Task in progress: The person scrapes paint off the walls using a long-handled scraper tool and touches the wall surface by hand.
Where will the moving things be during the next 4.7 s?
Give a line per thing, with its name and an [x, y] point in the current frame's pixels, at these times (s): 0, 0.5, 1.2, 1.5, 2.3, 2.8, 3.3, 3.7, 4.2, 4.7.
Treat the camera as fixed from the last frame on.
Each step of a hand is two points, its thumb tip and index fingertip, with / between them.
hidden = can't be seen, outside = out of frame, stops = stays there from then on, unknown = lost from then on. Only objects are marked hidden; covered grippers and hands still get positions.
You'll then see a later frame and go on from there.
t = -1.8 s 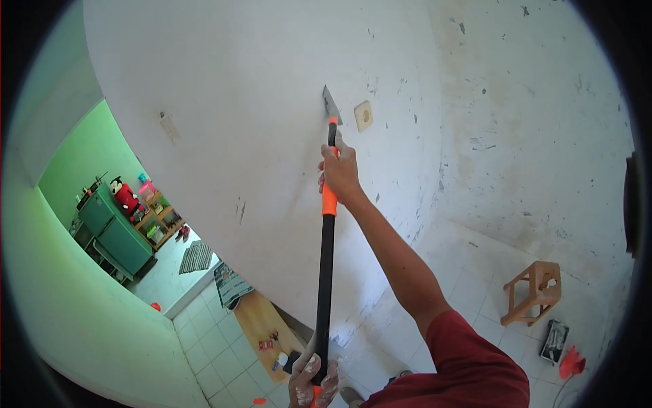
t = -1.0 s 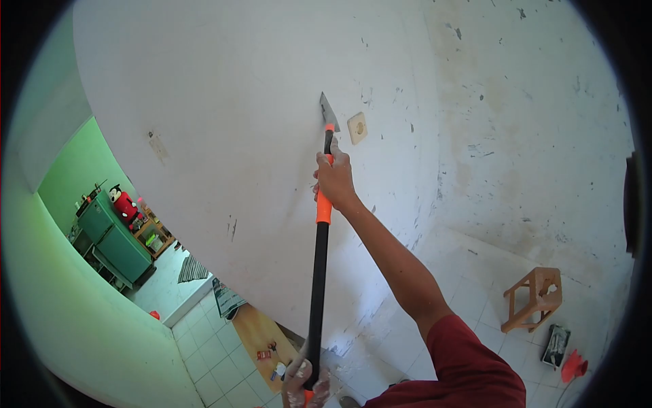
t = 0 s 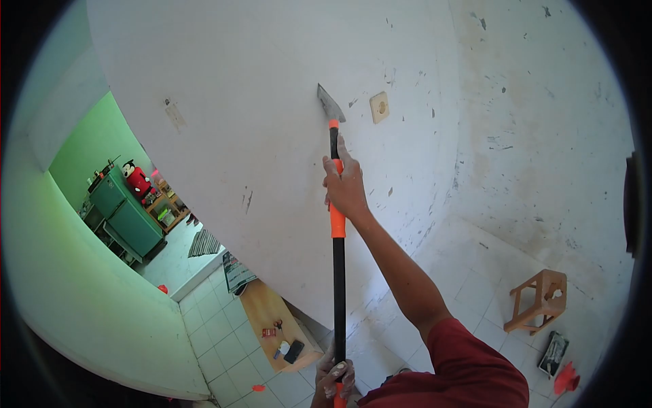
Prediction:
long-handled orange and black scraper: [338, 245] [325, 269] [339, 231] [336, 255] [336, 249] [330, 271] [342, 247] [350, 240] [349, 250] [329, 282]
left hand: [337, 361]/[329, 344] [326, 370]/[319, 350] [335, 355]/[328, 324] [332, 365]/[327, 343] [331, 362]/[328, 332] [322, 369]/[326, 359] [329, 355]/[325, 328] [337, 356]/[333, 327] [337, 360]/[334, 333] [318, 381]/[316, 357]
right hand: [328, 162]/[344, 142] [314, 188]/[332, 166] [331, 149]/[346, 130] [327, 174]/[343, 152] [330, 169]/[346, 147] [328, 194]/[344, 173] [342, 173]/[358, 154] [349, 172]/[362, 152] [347, 179]/[363, 159] [329, 201]/[344, 180]

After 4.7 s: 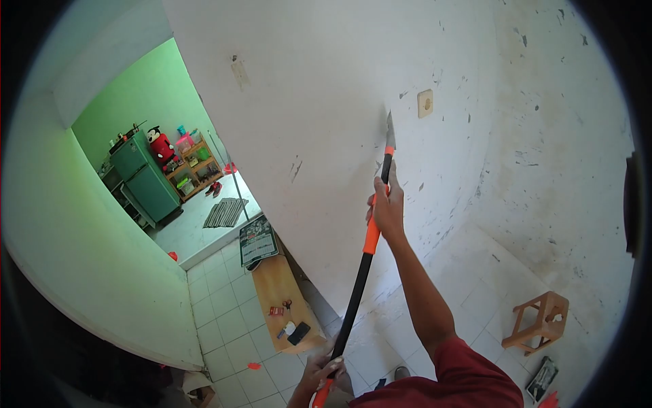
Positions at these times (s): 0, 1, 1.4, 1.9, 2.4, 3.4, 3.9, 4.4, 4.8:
long-handled orange and black scraper: [367, 259] [265, 308] [266, 319] [266, 329] [275, 310] [266, 325] [279, 298] [249, 334] [287, 277]
left hand: [338, 360]/[338, 336] [245, 404]/outside outside outside [255, 405]/outside outside [261, 396]/[265, 372] outside/[249, 407] [259, 383]/[266, 357]
right hand: [377, 180]/[391, 164] [283, 217]/[305, 197] [282, 225]/[302, 204] [277, 235]/[297, 210] [286, 216]/[305, 193] [277, 232]/[299, 206] [292, 203]/[314, 177] [256, 249]/[279, 221] [303, 179]/[325, 155]

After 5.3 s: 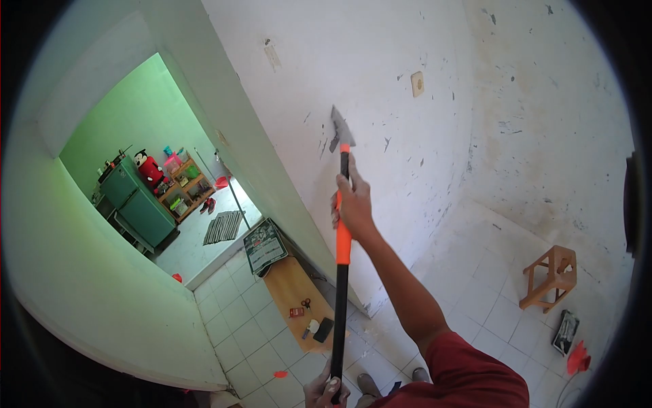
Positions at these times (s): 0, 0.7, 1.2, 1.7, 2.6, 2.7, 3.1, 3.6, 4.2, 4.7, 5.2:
long-handled orange and black scraper: [342, 269] [352, 232] [321, 280] [320, 294] [327, 284] [325, 288] [359, 245] [412, 216] [461, 395] outside [425, 330]
left hand: [329, 373]/[329, 358] [345, 346]/[340, 323] [325, 369]/[324, 353] [334, 385]/[331, 362] [320, 382]/[328, 386] [318, 386]/[326, 383] [346, 365]/[345, 346] [413, 333]/[408, 307] [329, 181]/[328, 143] [347, 202]/[347, 166] [388, 353]/[396, 333]
right hand: [340, 179]/[351, 158] [349, 141]/[359, 124] [310, 182]/[324, 156] [307, 196]/[322, 165] [321, 193]/[335, 166] [323, 194]/[337, 168] [357, 162]/[368, 142] [400, 141]/[403, 127] [461, 348]/[467, 334] [469, 367]/[477, 357] [415, 253]/[418, 240]

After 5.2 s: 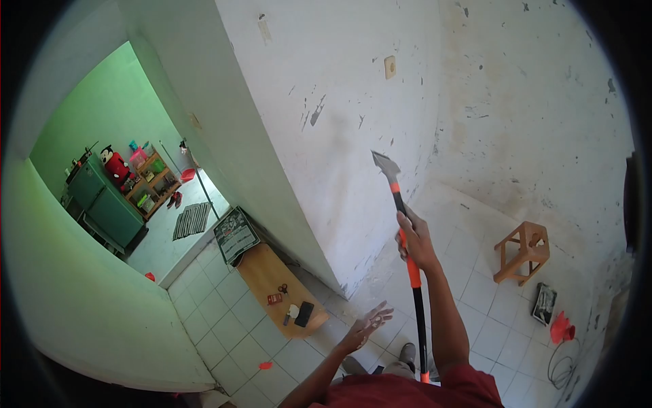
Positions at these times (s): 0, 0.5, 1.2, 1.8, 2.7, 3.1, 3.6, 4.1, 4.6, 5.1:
long-handled orange and black scraper: [417, 290] [334, 250] [329, 258] [321, 285] [330, 262] [331, 270] [345, 248] [347, 249] [339, 269] [338, 282]
left hand: [381, 320]/[385, 301] [339, 333]/[341, 322] [328, 350]/[335, 355] [321, 369]/[329, 369] [323, 347]/[329, 342] [321, 351]/[327, 359] [335, 331]/[340, 335] [338, 329]/[337, 320] [333, 345]/[339, 354] [332, 356]/[340, 362]
right hand: [400, 214]/[400, 204] [327, 170]/[327, 166] [325, 174]/[333, 162] [316, 203]/[323, 186] [333, 188]/[341, 175] [332, 199]/[341, 186] [347, 182]/[354, 174] [350, 186]/[358, 177] [338, 207]/[346, 197] [332, 216]/[341, 205]

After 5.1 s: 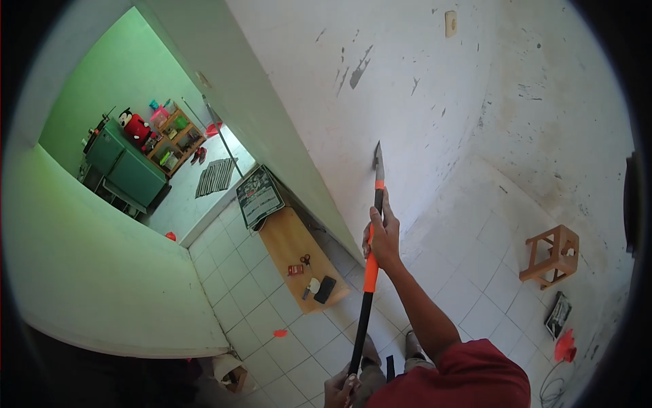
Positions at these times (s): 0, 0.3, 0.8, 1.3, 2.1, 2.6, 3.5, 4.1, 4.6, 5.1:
long-handled orange and black scraper: [368, 296] [349, 307] [358, 289] [376, 272] [481, 272] [402, 277] [409, 210] [414, 200] [411, 156] [408, 208]
left hand: [348, 373]/[355, 379] [329, 380]/[337, 385] [333, 368]/[339, 372] [354, 354]/[357, 341] [441, 293]/[435, 258] [355, 183]/[380, 195] [350, 116]/[372, 136] [349, 91]/[373, 115] [322, 17]/[355, 49] [350, 117]/[371, 136]
right hand: [371, 213]/[383, 195] [360, 222]/[374, 203] [371, 202]/[383, 184] [388, 189]/[400, 172] [476, 233]/[463, 233] [413, 302]/[401, 297] [419, 235]/[418, 249] [424, 229]/[423, 241] [423, 202]/[424, 215] [416, 235]/[418, 242]

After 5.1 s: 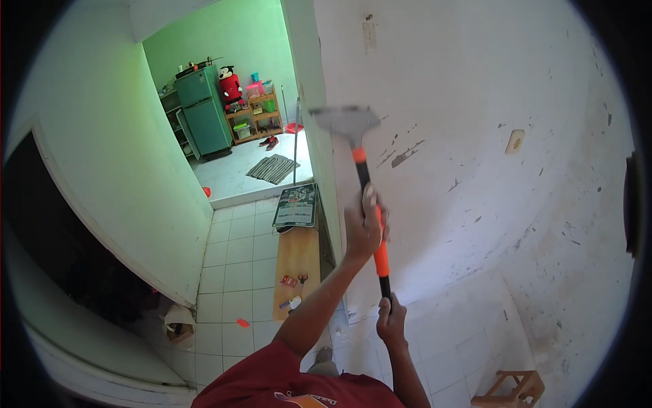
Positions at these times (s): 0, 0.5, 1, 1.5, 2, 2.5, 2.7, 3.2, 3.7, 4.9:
long-handled orange and black scraper: [383, 272] [375, 296] [377, 311] [377, 317] [380, 294] [386, 297] [376, 313] [386, 314] [376, 304] outside
left hand: [369, 189]/[379, 208] [366, 234]/[373, 249] [371, 256]/[376, 270] [370, 268]/[375, 280] [378, 238]/[383, 252] [374, 242]/[380, 256] [370, 261]/[375, 274] [374, 264]/[379, 276] [369, 258]/[375, 270] [306, 389]/[303, 387]
right hand: [384, 299]/[383, 306] [376, 317]/[374, 323] [378, 330]/[377, 333] [377, 328]/[376, 339] [378, 305]/[377, 319] [386, 308]/[385, 319] [374, 322]/[375, 332] [383, 325]/[385, 332] [373, 316]/[374, 322] outside

